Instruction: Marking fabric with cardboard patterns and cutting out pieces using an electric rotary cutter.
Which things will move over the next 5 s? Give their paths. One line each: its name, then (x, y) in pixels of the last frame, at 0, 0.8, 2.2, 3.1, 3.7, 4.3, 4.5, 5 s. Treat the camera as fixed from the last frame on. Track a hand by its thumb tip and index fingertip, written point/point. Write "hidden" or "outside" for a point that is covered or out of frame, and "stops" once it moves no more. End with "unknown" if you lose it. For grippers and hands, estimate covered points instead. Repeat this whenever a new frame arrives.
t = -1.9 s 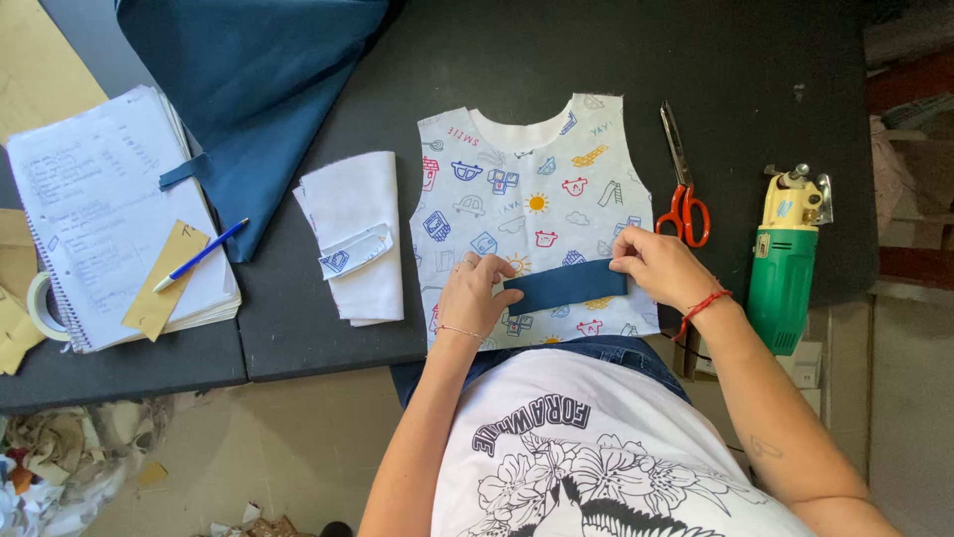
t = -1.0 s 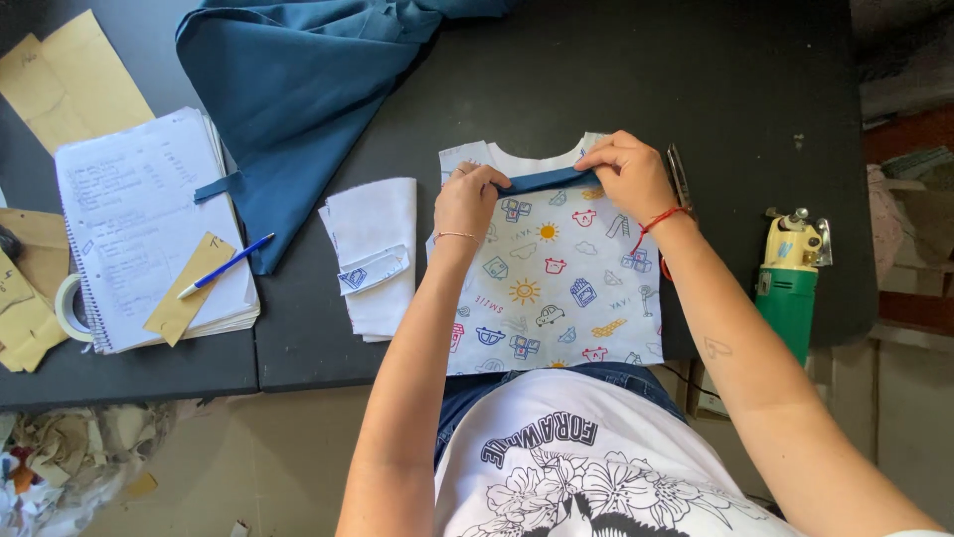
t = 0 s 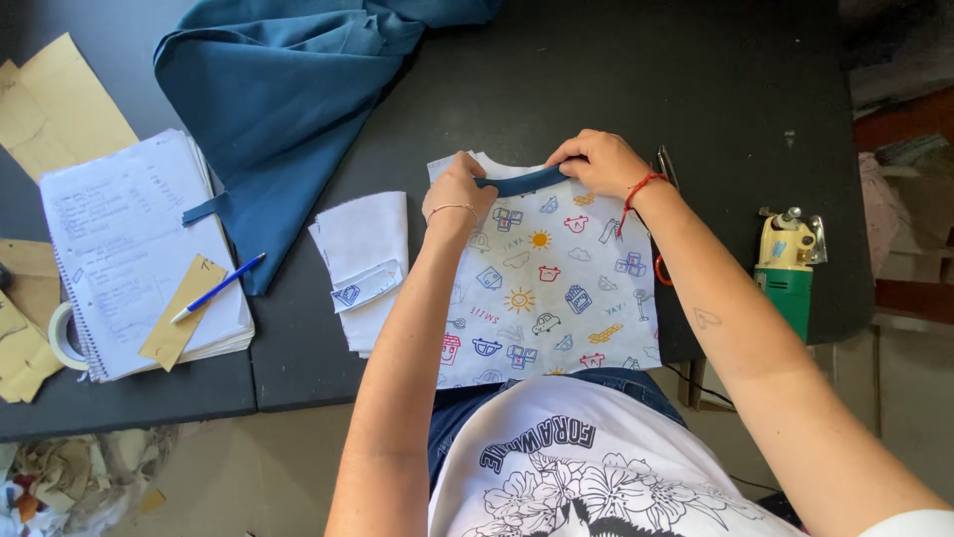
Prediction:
small blue fabric strip: (525, 182) (546, 175) (548, 173) (545, 177) (545, 177) (546, 176) (542, 178) (530, 183)
left hand: (493, 194)/(481, 179) (483, 185)/(532, 181) (497, 198)/(534, 185) (489, 198)/(532, 183) (492, 198)/(534, 183) (495, 199)/(535, 183) (513, 200)/(529, 178) (508, 227)/(515, 198)
right hand: (564, 170)/(553, 164) (571, 148)/(569, 138) (570, 142)/(572, 139) (570, 142)/(573, 141) (570, 142)/(573, 140) (570, 144)/(573, 142) (574, 148)/(572, 145) (587, 148)/(565, 142)

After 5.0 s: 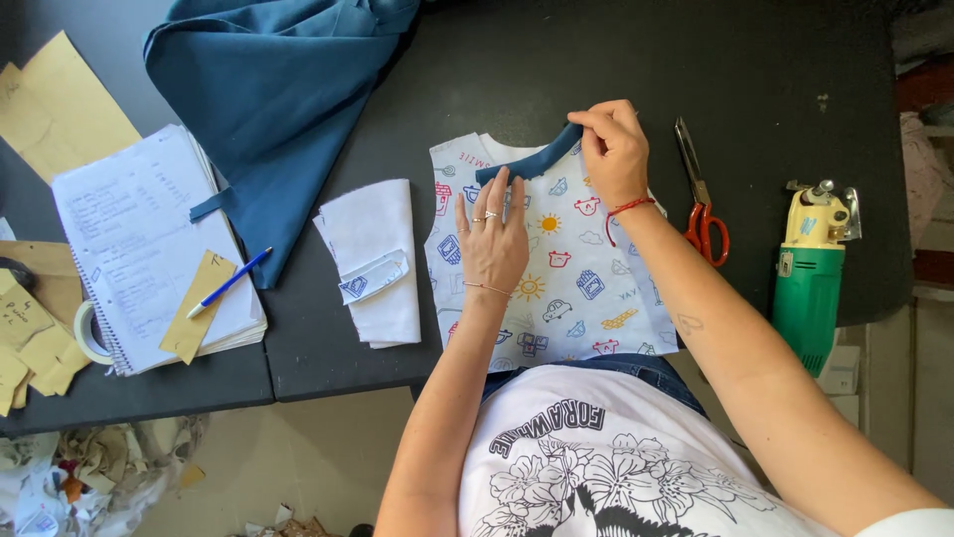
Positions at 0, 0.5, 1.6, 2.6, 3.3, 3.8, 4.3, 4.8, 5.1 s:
left hand: (512, 211)/(518, 180) (514, 218)/(520, 183) (514, 217)/(522, 186) (514, 217)/(522, 186) (514, 216)/(522, 185) (515, 216)/(521, 186) (512, 217)/(520, 186) (516, 217)/(528, 185) (525, 280)/(526, 239)
right hand: (594, 122)/(570, 117) (599, 129)/(570, 126) (598, 130)/(569, 127) (597, 131)/(571, 134) (598, 132)/(572, 137) (597, 131)/(572, 137) (597, 133)/(571, 136) (589, 127)/(572, 136) (631, 174)/(622, 154)

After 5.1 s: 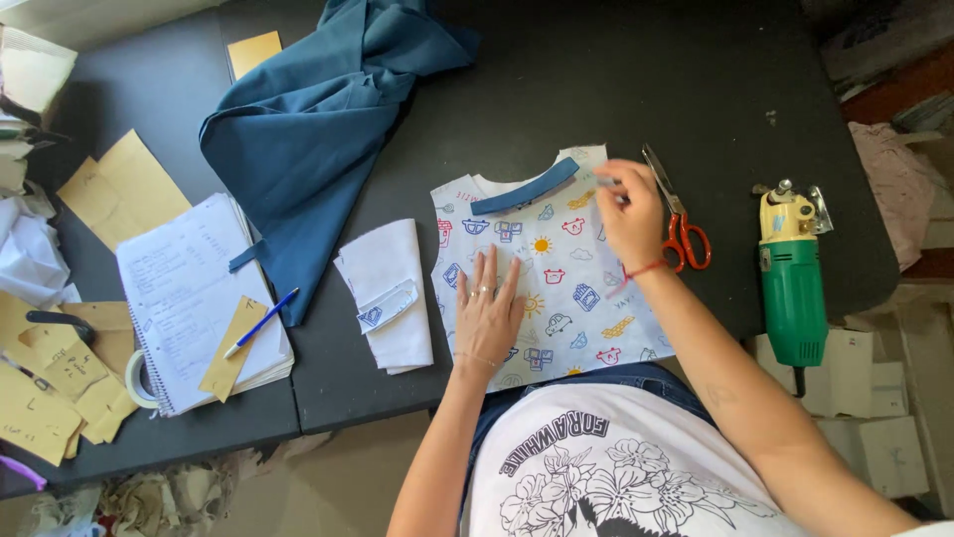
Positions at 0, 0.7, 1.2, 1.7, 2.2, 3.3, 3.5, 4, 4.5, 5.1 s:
small blue fabric strip: (526, 191) (526, 191) (489, 305) (519, 421) (514, 404) stops
left hand: (521, 295)/(518, 257) (504, 363)/(513, 340) (468, 438)/(446, 396) (507, 438)/(500, 423) (464, 413)/(460, 410) stops
right hand: (602, 192)/(590, 175) (584, 259)/(592, 229) (485, 323)/(490, 313) (567, 420)/(570, 385) (567, 399)/(577, 388) stops

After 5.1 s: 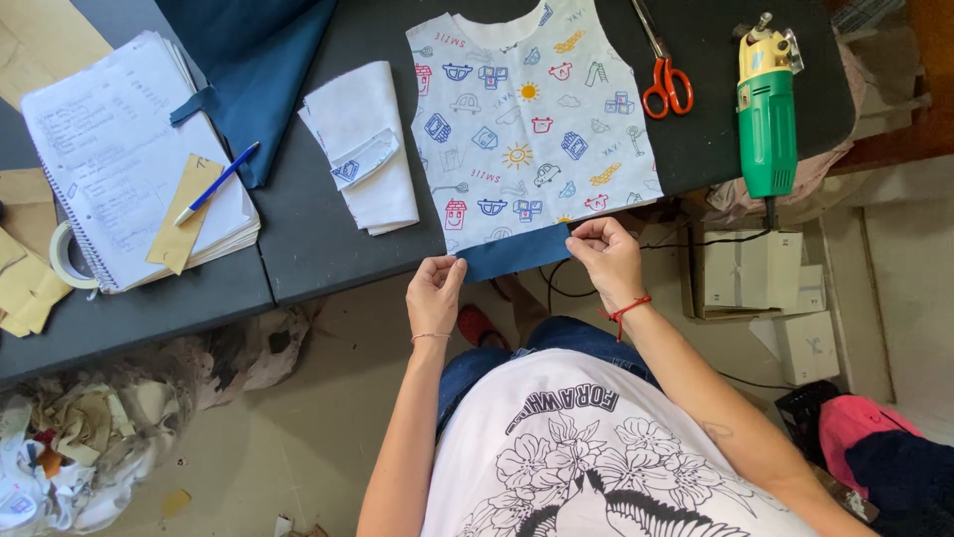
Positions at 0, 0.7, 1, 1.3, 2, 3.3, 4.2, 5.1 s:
small blue fabric strip: (514, 252) (514, 249) (506, 240) (497, 238) outside outside stops
printed white shirt panels: (532, 119) (532, 119) (532, 119) (532, 119) (532, 119) (532, 119) (525, 118) (564, 92)
folded plain white fabric: (361, 145) (361, 145) (361, 145) (361, 145) (364, 146) (362, 134) (516, 111) (563, 93)
small printed fabric strip: (365, 160) (365, 160) (365, 160) (365, 160) (374, 156) (334, 148) (416, 110) hidden
left hand: (462, 261)/(458, 262) (446, 263)/(448, 259) (433, 260)/(435, 256) (428, 263)/(428, 258) (372, 176)/(356, 165) (344, 153)/(343, 150) (422, 102)/(423, 124) (541, 112)/(517, 95)
right hand: (568, 242)/(579, 231) (578, 233)/(589, 223) (566, 223)/(579, 211) (543, 215)/(551, 201) outside (355, 127)/(363, 133) (598, 111)/(610, 97) (616, 99)/(635, 85)

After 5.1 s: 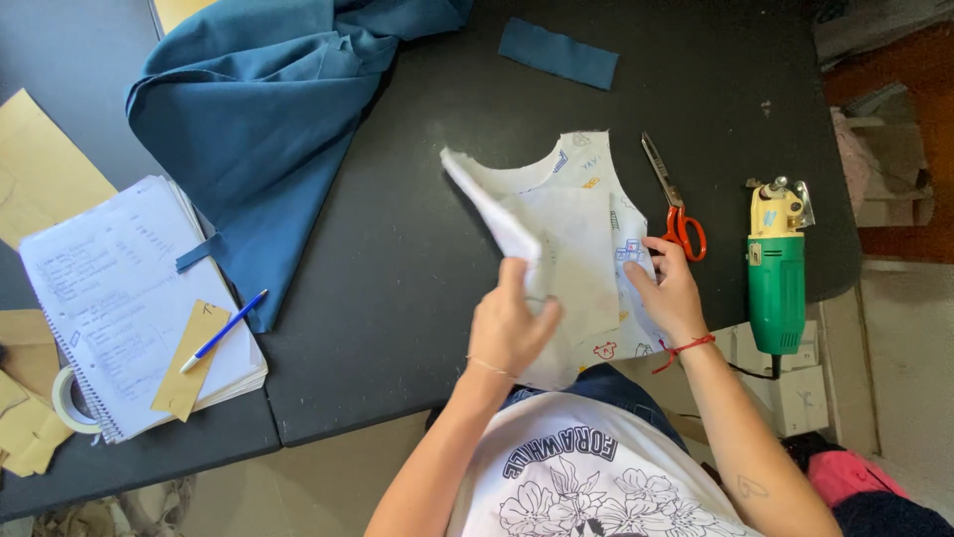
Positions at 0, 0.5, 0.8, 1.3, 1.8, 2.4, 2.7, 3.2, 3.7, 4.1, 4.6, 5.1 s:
small blue fabric strip: (559, 54) (559, 54) (559, 54) (559, 54) (559, 54) (559, 54) (559, 54) (559, 54) (538, 54) (582, 55) (582, 27) (582, 27)
printed white shirt panels: (574, 254) (593, 249) (587, 253) (488, 267) (475, 277) (442, 296) (333, 328) outside (53, 104) stops
large blue cloth: (261, 119) (261, 119) (261, 119) (261, 119) (261, 119) (261, 119) (261, 119) (261, 119) (261, 119) (271, 59) (342, 124) (435, 137)
left hand: (553, 303)/(528, 278) (583, 277)/(589, 267) (553, 251)/(516, 214) (478, 253)/(462, 226) (461, 282)/(436, 278) (426, 374)/(384, 295) (303, 405)/(272, 350) outside (179, 68)/(175, 51) (300, 173)/(275, 163) (477, 261)/(469, 255) (306, 293)/(250, 280)
right hand: (626, 263)/(645, 243) (623, 268)/(638, 256) (604, 274)/(615, 272) (514, 323)/(494, 299) (504, 290)/(517, 267) (460, 300)/(470, 249) (383, 371)/(349, 292) (311, 260)/(319, 212) (551, 75)/(562, 56) (609, 56)/(624, 60) (504, 170)/(461, 194) (678, 152)/(675, 117)

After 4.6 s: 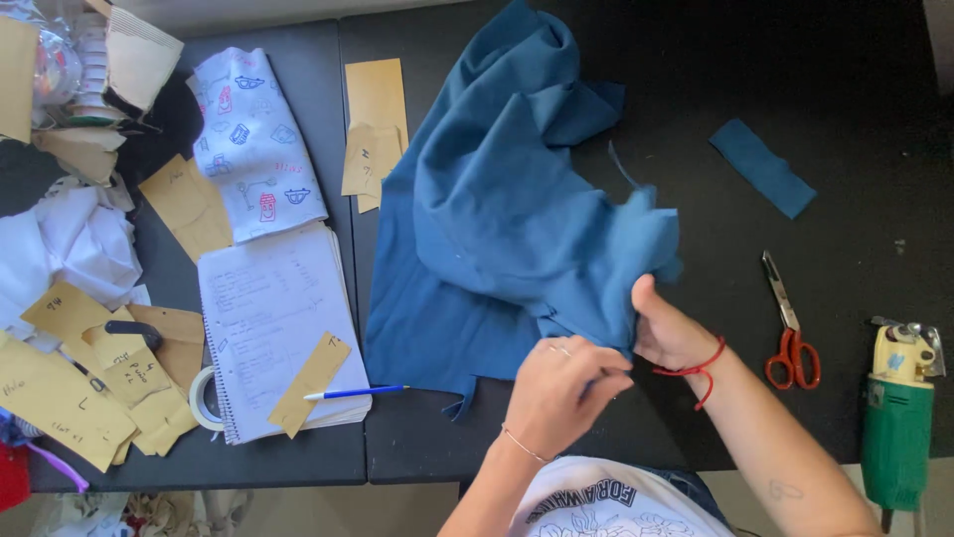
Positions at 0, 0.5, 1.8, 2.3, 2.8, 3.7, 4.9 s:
large blue cloth: (507, 216) (583, 240) (622, 228) (646, 176) (630, 210) (663, 152) (557, 259)
left hand: (629, 374)/(623, 367) (421, 343)/(379, 324) (326, 262)/(349, 250) (426, 145)/(415, 122) outside (624, 151)/(648, 138) (515, 348)/(519, 344)
right hand: (646, 279)/(587, 284) (858, 320)/(846, 276) (818, 316)/(824, 294) (675, 211)/(683, 209) (504, 407)/(489, 385) outside (670, 265)/(684, 270)

